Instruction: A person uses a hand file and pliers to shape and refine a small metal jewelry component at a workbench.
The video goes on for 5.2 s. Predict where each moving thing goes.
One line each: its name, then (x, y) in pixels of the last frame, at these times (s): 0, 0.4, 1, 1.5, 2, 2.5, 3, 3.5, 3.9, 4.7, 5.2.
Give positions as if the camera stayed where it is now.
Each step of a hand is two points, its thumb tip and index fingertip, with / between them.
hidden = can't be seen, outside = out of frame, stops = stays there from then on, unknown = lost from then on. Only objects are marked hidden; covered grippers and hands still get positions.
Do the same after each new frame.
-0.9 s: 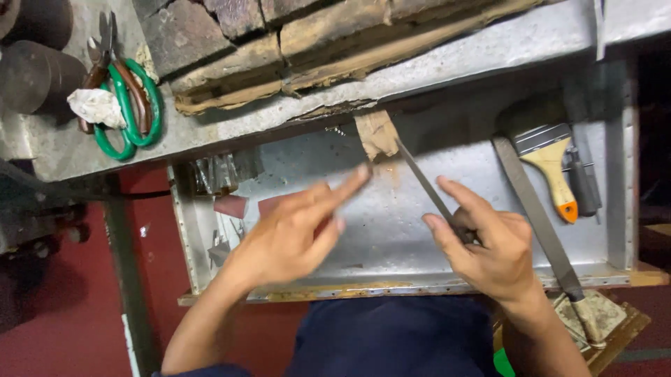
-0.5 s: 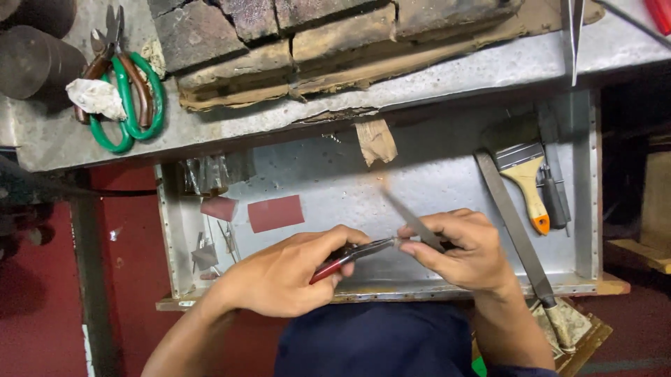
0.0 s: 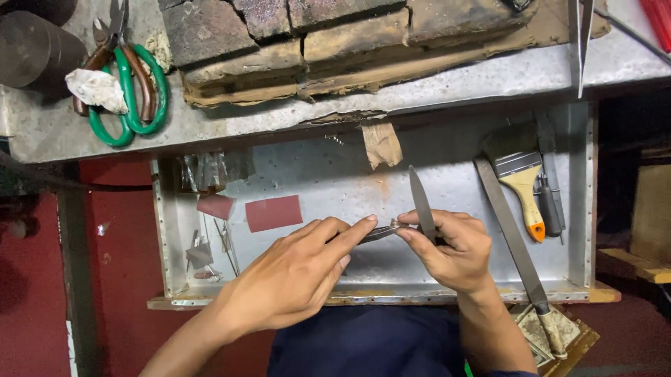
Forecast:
small metal hand file: (424, 212) (414, 182) (396, 200) (398, 184) (398, 196) (397, 186) (399, 190) (397, 197) (396, 193) (411, 188) (396, 201)
tiny metal jewelry piece: (395, 224) (375, 173) (382, 164) stops
left hand: (343, 263)/(371, 219) (341, 223)/(363, 171) (348, 218)/(370, 165) stops
right hand: (398, 231)/(403, 219) (412, 217)/(410, 187) (398, 239)/(405, 208) (398, 222)/(405, 191) (392, 235)/(406, 204) (387, 227)/(404, 192) (389, 232)/(406, 199) (389, 238)/(406, 205) (388, 235)/(405, 203) (400, 231)/(419, 200) (389, 240)/(404, 208)

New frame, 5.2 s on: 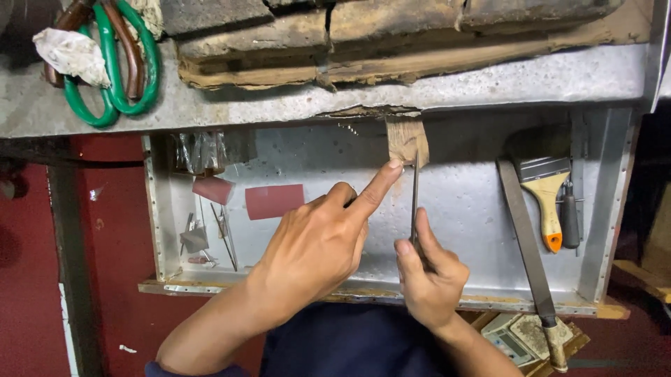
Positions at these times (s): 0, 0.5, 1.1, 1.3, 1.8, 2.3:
small metal hand file: (414, 203) (432, 191) (425, 178) (419, 171) (424, 179) (435, 164)
left hand: (360, 221)/(393, 166) (347, 199)/(395, 154) (341, 195)/(395, 154) (345, 199)/(393, 153) (346, 199)/(394, 153) (350, 209)/(393, 156)
right hand: (402, 245)/(423, 212) (437, 223)/(442, 207) (431, 210)/(435, 194) (426, 203)/(427, 188) (430, 210)/(434, 197) (435, 200)/(443, 177)

